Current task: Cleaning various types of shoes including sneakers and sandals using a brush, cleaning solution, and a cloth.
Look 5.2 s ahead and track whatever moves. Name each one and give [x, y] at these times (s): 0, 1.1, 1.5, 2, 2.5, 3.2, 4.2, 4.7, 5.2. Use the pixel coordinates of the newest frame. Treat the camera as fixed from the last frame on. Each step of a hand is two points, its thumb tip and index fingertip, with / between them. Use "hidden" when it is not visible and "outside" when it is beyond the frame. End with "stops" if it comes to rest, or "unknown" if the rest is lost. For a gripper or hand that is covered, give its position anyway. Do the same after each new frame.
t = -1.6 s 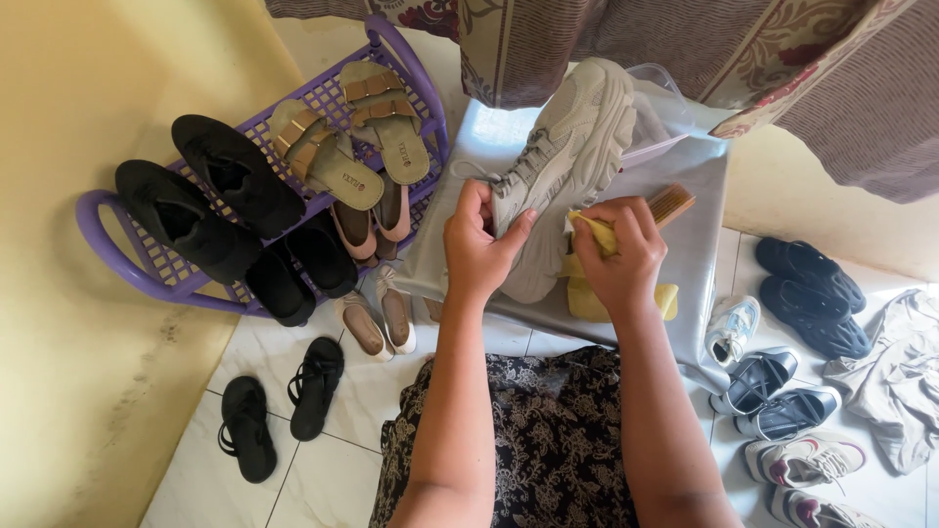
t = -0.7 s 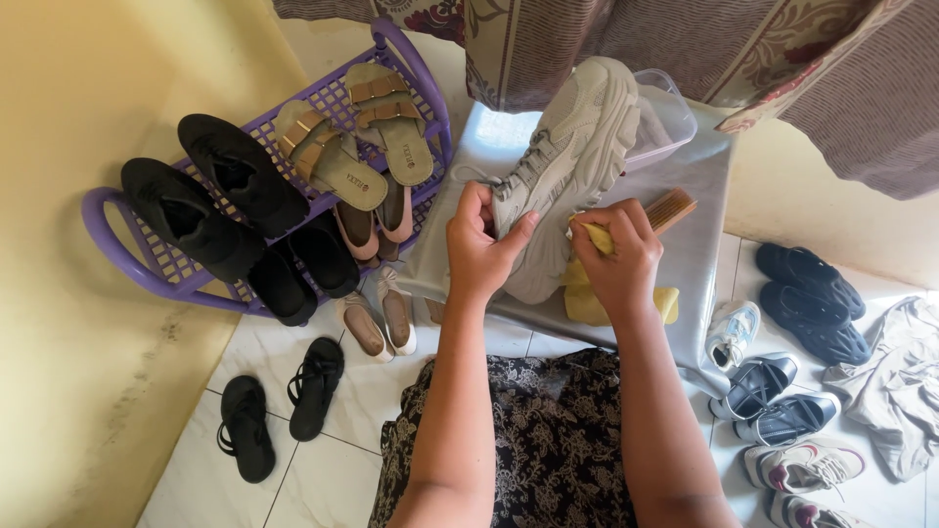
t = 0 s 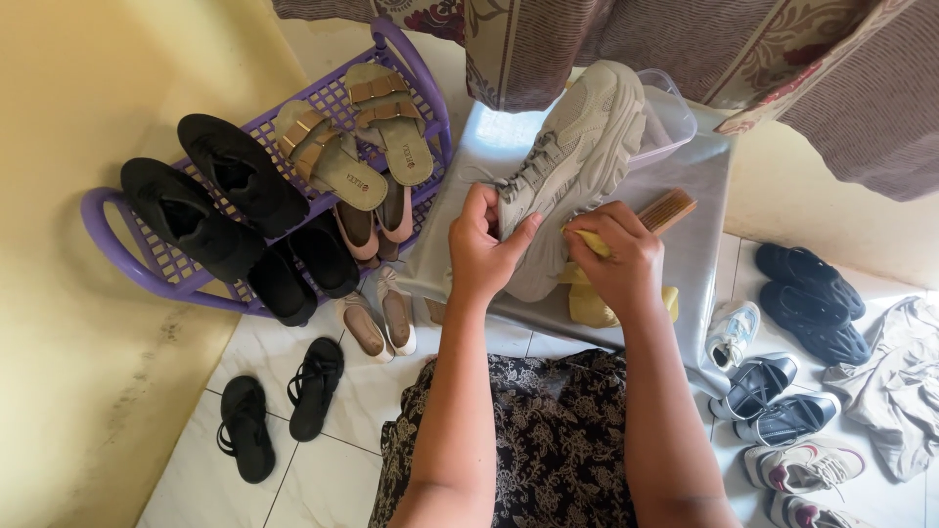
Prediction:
light grey chunky sneaker: [572, 161] [472, 121] [376, 130] [367, 171] [434, 187] [462, 190] [462, 225] [465, 217] [461, 236]
light grey chunky sneaker: hidden [526, 243] [526, 243] [516, 240] [521, 251] [529, 235] [527, 227] [522, 208] [522, 208]
left hand: [544, 216]/[511, 217] [468, 187]/[431, 191] [386, 186]/[362, 203] [368, 195]/[360, 209] [429, 203]/[419, 206] [484, 217]/[475, 213] [457, 226]/[429, 219] [477, 204]/[448, 194] [427, 205]/[415, 196]
right hand: [570, 227]/[568, 227] [617, 255]/[625, 236] [567, 261]/[564, 227] [481, 301]/[480, 247] [514, 329]/[517, 298] [528, 298]/[536, 268] [553, 237]/[554, 227] [512, 237]/[511, 231] [480, 225]/[476, 223]

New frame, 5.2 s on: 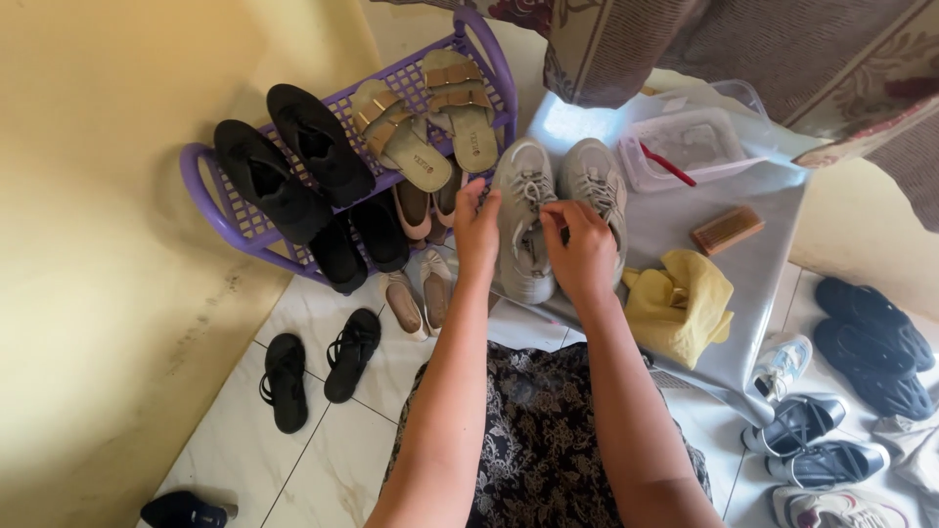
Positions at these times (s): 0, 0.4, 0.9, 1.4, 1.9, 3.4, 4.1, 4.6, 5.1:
light grey chunky sneaker: [525, 220] [525, 220] [525, 220] [528, 222] [503, 233] [392, 109] stops
light grey chunky sneaker: [596, 198] [596, 198] [593, 211] [594, 209] [563, 209] [444, 83] stops
tan two-strap sandal: [401, 135] [401, 135] [382, 127] [383, 96] [236, 171] [392, 153] [517, 199] stops
tan two-strap sandal: [461, 109] [461, 109] [461, 109] [441, 115] [334, 180] [466, 170] [581, 223] [591, 225] [591, 225]
left hand: [495, 188]/[482, 178] [445, 189]/[423, 174] [437, 130]/[420, 134] [410, 125]/[409, 132] [320, 222]/[326, 241] [460, 198]/[456, 214] [561, 227]/[543, 218] [543, 211]/[533, 210] [581, 224]/[565, 217]
right hand: [547, 215]/[544, 212] [546, 244]/[566, 240] [539, 255]/[583, 230] [566, 248]/[566, 227] [549, 254]/[533, 248] [554, 193]/[555, 174] [640, 261]/[653, 243] [711, 281]/[711, 249] [670, 189]/[700, 168]

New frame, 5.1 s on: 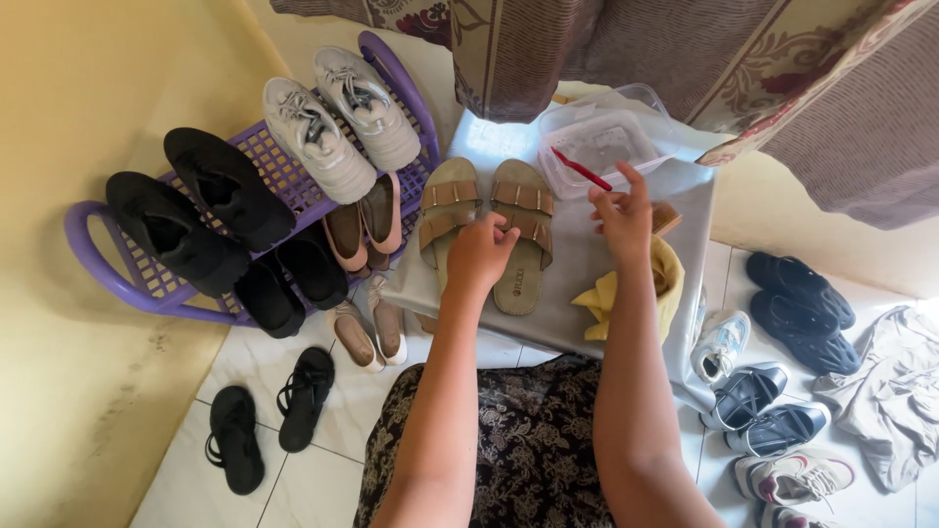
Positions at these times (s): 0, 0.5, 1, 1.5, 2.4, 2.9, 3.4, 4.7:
tan two-strap sandal: [521, 235] [521, 235] [521, 235] [521, 235] [521, 235] [521, 235] [521, 235] [522, 188]
red toothbrush: [581, 170] [638, 159] [625, 166] [619, 166] [648, 154] [652, 156] [658, 153] [670, 154]
left hand: [517, 235]/[502, 229] [510, 220]/[499, 213] [509, 220]/[498, 212] [509, 219]/[497, 211] [514, 233]/[500, 240] [520, 238]/[509, 239] [506, 242]/[499, 250] [474, 199]/[501, 181]
right hand: [595, 190]/[621, 167] [646, 170]/[645, 162] [645, 172]/[641, 168] [638, 173]/[637, 166] [696, 181]/[688, 172] [705, 189]/[696, 177] [731, 179]/[705, 174] [735, 188]/[713, 170]

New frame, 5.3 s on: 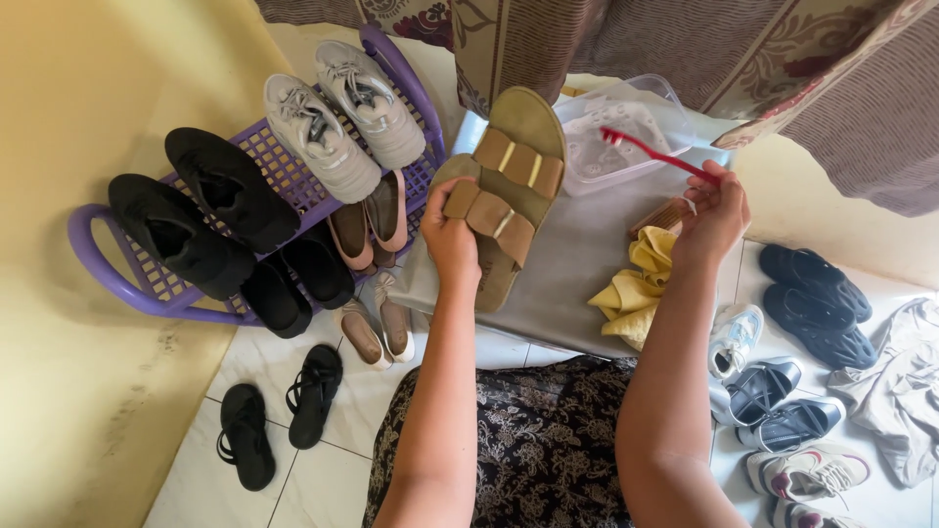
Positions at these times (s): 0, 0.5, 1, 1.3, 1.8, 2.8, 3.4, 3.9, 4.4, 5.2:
tan two-strap sandal: [508, 195] [477, 205] [460, 182] [459, 176] stops
red toothbrush: [660, 155] [627, 187] [574, 190] [584, 194] [598, 187] [617, 210] [596, 215] [575, 193] [579, 182] [577, 211]
left hand: [459, 189]/[469, 182] [455, 196]/[449, 195] [436, 182]/[443, 198] [439, 183]/[451, 200] [441, 185]/[446, 196] [437, 187]/[444, 201] [438, 188]/[443, 199] [445, 187]/[451, 200] [447, 186]/[452, 198] [452, 184]/[453, 197]
right hand: [732, 178]/[711, 164] [715, 171]/[686, 170] [650, 175]/[624, 174] [666, 176]/[637, 175] [692, 172]/[659, 173] [713, 175]/[676, 183] [688, 179]/[653, 185] [658, 177]/[629, 179] [647, 175]/[622, 174] [655, 178]/[631, 183]

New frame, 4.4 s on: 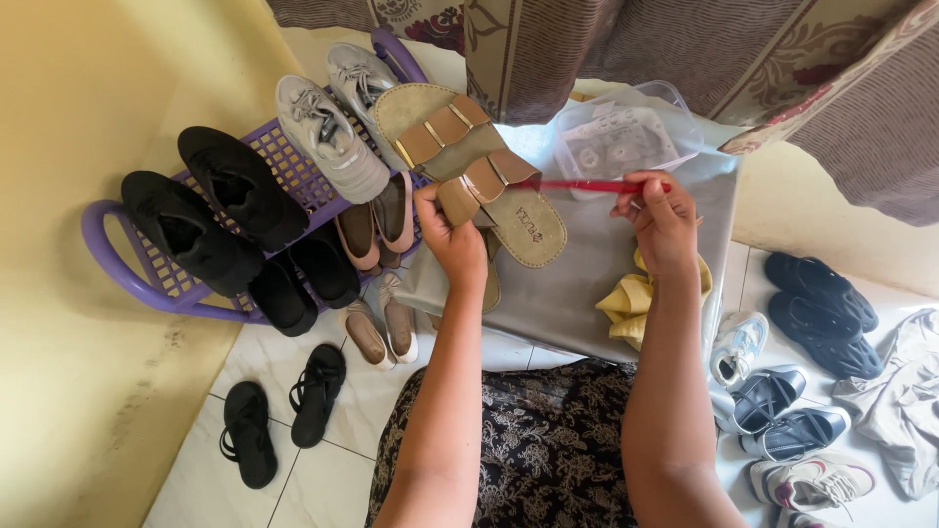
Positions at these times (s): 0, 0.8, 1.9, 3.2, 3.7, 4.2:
red toothbrush: [587, 185] [585, 214] [588, 229] [618, 220] [610, 215] [588, 228]
right hand: [656, 179]/[630, 178] [663, 182]/[639, 187] [660, 186]/[636, 195] [697, 179]/[680, 188] [688, 178]/[668, 187] [662, 182]/[637, 193]

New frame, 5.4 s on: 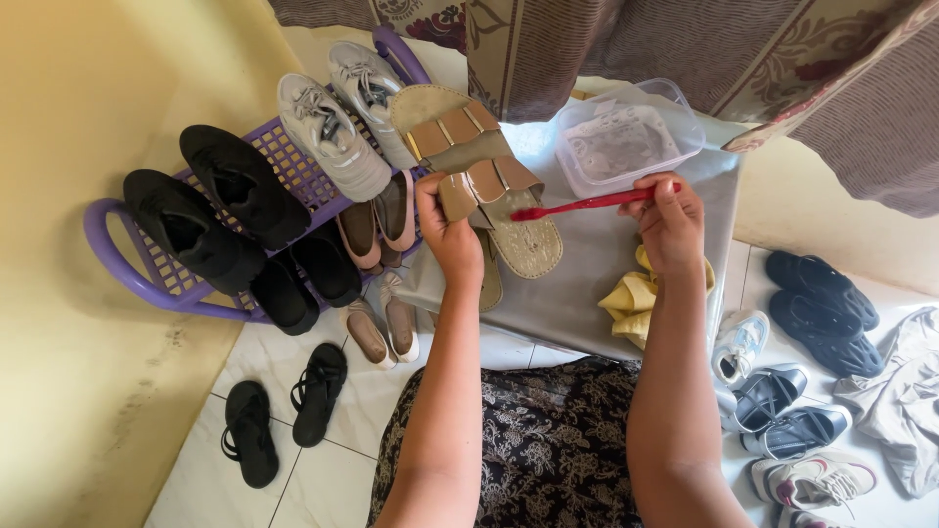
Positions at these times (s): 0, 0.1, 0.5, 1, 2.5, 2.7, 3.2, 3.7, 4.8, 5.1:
red toothbrush: [587, 202] [588, 189] [569, 200] [578, 197] [609, 197] [608, 198] [578, 197] [583, 210] [569, 208] [571, 189]
right hand: [673, 178]/[643, 184] [664, 178]/[638, 180] [641, 181]/[623, 184] [652, 175]/[631, 179] [681, 176]/[656, 184] [681, 176]/[655, 182] [647, 179]/[625, 184] [651, 179]/[630, 187] [636, 182]/[617, 188] [624, 180]/[604, 184]

